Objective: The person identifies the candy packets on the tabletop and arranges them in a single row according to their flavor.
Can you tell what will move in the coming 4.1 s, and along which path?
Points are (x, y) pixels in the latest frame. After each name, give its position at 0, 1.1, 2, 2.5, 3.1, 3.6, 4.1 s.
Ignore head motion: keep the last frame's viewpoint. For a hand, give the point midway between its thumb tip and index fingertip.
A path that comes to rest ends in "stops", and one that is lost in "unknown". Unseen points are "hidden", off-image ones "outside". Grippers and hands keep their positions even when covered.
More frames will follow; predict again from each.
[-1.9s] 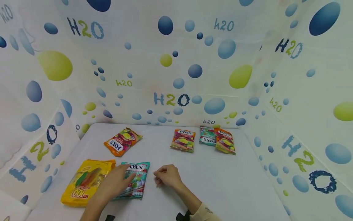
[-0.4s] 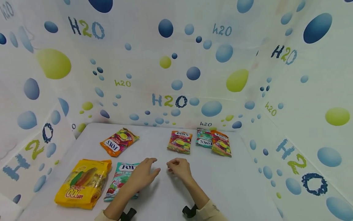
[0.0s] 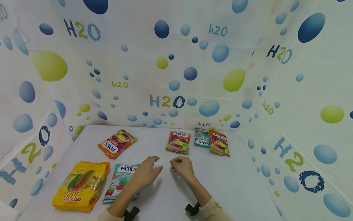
left hand: (157, 163) (168, 160) (176, 159) (177, 159) (179, 158) (182, 156) (185, 154)
right hand: (167, 161) (180, 156) (190, 152) (192, 151) (194, 149) (196, 146) (197, 144)

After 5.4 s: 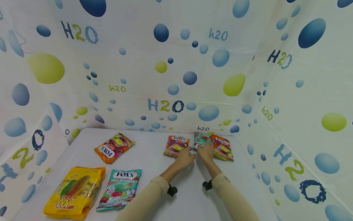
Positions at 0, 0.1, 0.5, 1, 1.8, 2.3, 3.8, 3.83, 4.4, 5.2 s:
left hand: (190, 151) (190, 151) (191, 149) (193, 148) (190, 147) (190, 147) (188, 146) (188, 146) (186, 147) (181, 148)
right hand: (199, 145) (200, 145) (202, 144) (204, 144) (205, 146) (207, 144) (206, 142) (206, 142) (204, 142) (201, 142)

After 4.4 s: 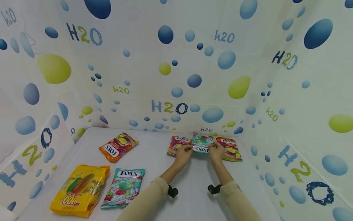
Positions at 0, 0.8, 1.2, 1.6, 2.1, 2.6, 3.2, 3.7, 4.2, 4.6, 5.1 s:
teal Fox's mint candy packet: (202, 143) (199, 143) (197, 144) (194, 146) (190, 149) (187, 152) (183, 155) (181, 158) (177, 161) (175, 164) (173, 168)
left hand: (189, 148) (184, 149) (181, 149) (177, 152) (173, 155) (170, 158) (166, 162) (163, 165) (159, 170) (157, 174) (154, 178)
right hand: (207, 143) (204, 143) (202, 144) (200, 145) (196, 148) (193, 151) (190, 154) (188, 157) (184, 161) (182, 164) (180, 168)

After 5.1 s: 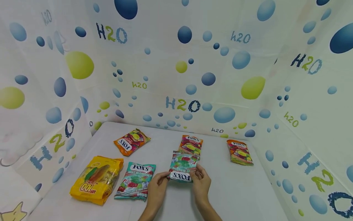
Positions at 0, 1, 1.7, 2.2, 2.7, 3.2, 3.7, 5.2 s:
teal Fox's mint candy packet: (183, 166) (173, 174) (168, 179) (166, 180) (165, 182) (165, 183) (165, 184) (169, 185)
left hand: (165, 174) (154, 183) (149, 189) (147, 191) (146, 193) (146, 194) (148, 195) (157, 175)
right hand: (190, 167) (181, 173) (175, 178) (174, 179) (171, 182) (169, 183) (169, 185) (182, 170)

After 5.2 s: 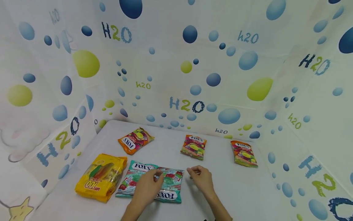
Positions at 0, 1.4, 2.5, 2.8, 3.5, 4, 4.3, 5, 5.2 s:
left hand: (160, 175) (175, 152) (180, 145) stops
right hand: (185, 170) (197, 151) (201, 145) stops

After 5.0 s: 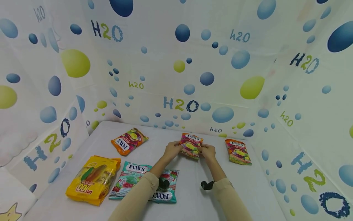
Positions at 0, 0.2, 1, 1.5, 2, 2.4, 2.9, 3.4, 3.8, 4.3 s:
orange Fox's fruit candy packet: (191, 145) (191, 145) (191, 146) (191, 148) (192, 151) (193, 154) (194, 158) (194, 163) (195, 168) (195, 173)
left hand: (177, 144) (177, 144) (177, 146) (177, 148) (177, 151) (178, 154) (178, 159) (178, 165) (179, 169) (179, 174)
right hand: (195, 146) (195, 146) (196, 147) (197, 148) (198, 151) (199, 154) (200, 158) (201, 162) (201, 167) (202, 171)

